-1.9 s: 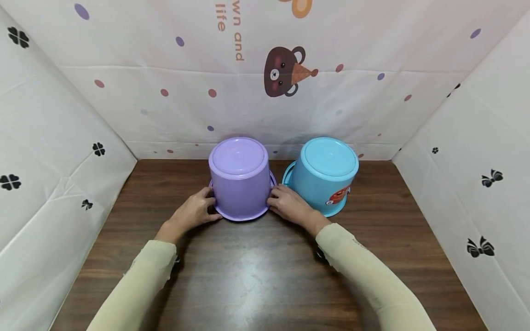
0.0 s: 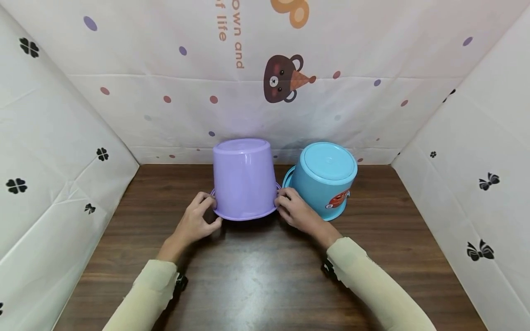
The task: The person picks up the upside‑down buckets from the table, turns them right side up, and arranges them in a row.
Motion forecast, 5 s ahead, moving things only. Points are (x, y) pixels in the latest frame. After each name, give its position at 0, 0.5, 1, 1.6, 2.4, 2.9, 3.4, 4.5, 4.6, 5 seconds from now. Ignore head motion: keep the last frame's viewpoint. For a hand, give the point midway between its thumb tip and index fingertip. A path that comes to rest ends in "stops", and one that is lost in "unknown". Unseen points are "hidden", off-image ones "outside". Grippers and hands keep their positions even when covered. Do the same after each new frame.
left hand: (216, 214) (216, 210) (215, 208) (217, 204) (214, 195) (213, 186) (213, 179) (211, 163) (210, 162) (208, 156)
right hand: (278, 208) (280, 208) (282, 207) (287, 202) (291, 190) (290, 182) (290, 178) (285, 160) (283, 159) (280, 154)

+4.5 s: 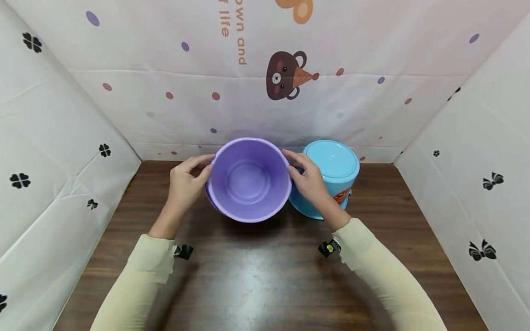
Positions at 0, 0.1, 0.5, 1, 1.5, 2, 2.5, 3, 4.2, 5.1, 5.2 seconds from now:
purple plastic bucket: (248, 180) (249, 179) (247, 176) (240, 173) (239, 174) (239, 176) (240, 176) (239, 176) (238, 171) stops
left hand: (213, 161) (212, 159) (210, 153) (204, 148) (205, 149) (205, 150) (207, 150) (208, 173) (210, 170) (205, 164) (205, 164)
right hand: (287, 158) (285, 157) (282, 151) (273, 146) (271, 147) (270, 148) (269, 149) (270, 168) (267, 166) (263, 161) (263, 161)

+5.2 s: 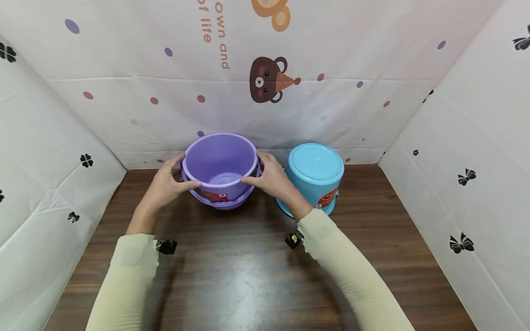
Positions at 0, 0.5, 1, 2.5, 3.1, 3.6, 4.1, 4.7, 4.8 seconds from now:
left hand: (191, 168) (190, 167) (189, 168) (226, 183) (255, 203) (272, 217) (278, 214) stops
right hand: (249, 164) (249, 164) (247, 164) (302, 197) (323, 211) (331, 214) (337, 212) stops

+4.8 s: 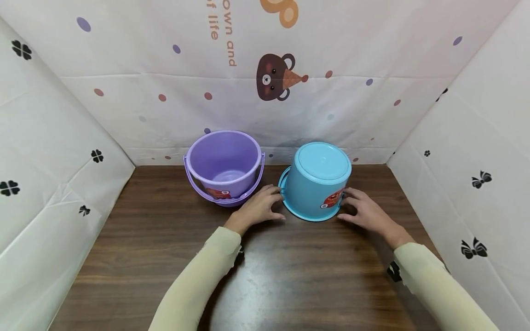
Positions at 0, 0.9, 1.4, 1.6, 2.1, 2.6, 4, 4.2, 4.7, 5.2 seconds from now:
blue plastic bucket: (316, 182) (317, 181) (317, 181) (316, 181) (316, 180) (314, 176) (314, 170) stops
left hand: (286, 211) (288, 211) (288, 210) (288, 209) (288, 209) (288, 206) (288, 198) stops
right hand: (343, 214) (341, 212) (341, 214) (340, 215) (340, 215) (341, 212) (349, 198) (351, 197) stops

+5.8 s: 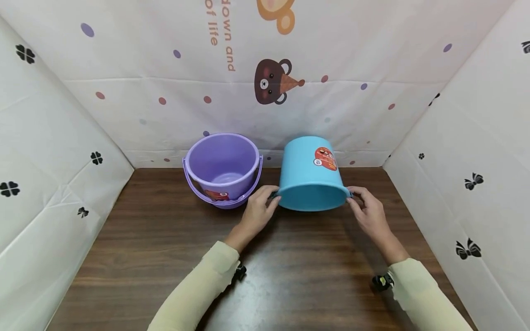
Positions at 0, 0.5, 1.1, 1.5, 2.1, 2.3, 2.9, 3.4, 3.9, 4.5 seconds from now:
blue plastic bucket: (311, 174) (311, 180) (313, 184) (311, 189) stops
left hand: (282, 195) (280, 193) (281, 183) (278, 179) (277, 177) (277, 177) (279, 171) (280, 165) stops
right hand: (351, 196) (351, 194) (355, 185) (353, 185) (352, 182) (352, 181) (355, 174) (352, 165) (350, 166) (349, 169)

